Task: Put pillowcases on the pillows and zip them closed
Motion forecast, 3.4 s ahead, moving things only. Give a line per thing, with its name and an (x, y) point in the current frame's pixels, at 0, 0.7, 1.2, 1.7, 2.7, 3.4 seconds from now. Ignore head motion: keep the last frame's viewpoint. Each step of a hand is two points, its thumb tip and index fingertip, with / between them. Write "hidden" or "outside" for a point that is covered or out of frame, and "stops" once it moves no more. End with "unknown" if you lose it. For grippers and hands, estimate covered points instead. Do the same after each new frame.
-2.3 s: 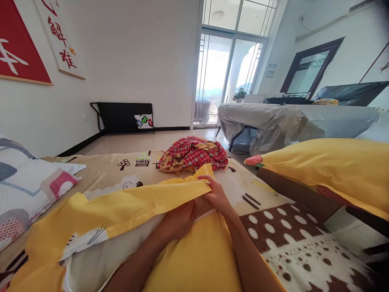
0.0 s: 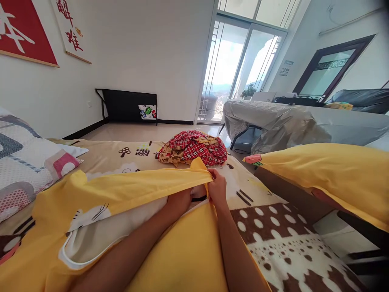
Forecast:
white pillow insert: (119, 225) (117, 226) (112, 227) (110, 227) (111, 227) (114, 224)
left hand: (191, 194)/(195, 182) (204, 201)/(206, 201) (205, 204)/(211, 199) (199, 197)/(206, 188) (202, 197)/(206, 184) (201, 198)/(205, 193)
right hand: (208, 179)/(204, 172) (206, 184)/(200, 175) (207, 183)/(201, 183) (206, 182)/(199, 167) (205, 186)/(197, 177) (204, 181)/(200, 176)

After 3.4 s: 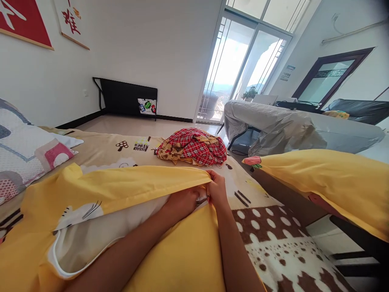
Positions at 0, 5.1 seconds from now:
yellow cartoon-print pillowcase: (163, 245) (156, 198)
white pillow insert: (112, 224) (101, 241)
left hand: (201, 198)/(205, 193) (196, 217)/(192, 212)
right hand: (205, 181)/(201, 175) (218, 165)/(210, 170)

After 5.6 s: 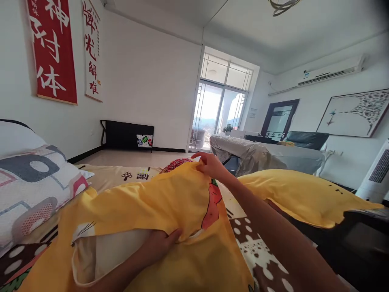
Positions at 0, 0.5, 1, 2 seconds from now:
yellow cartoon-print pillowcase: (158, 215) (153, 237) (162, 237) (159, 236)
white pillow insert: (119, 246) (101, 263) (112, 282) (109, 285)
left hand: (181, 229)/(181, 229) (160, 287)/outside (165, 173)/(158, 183) (147, 180)/(141, 188)
right hand: (200, 165)/(194, 158) (204, 160)/(205, 153) (207, 153)/(204, 147) (195, 162)/(198, 167)

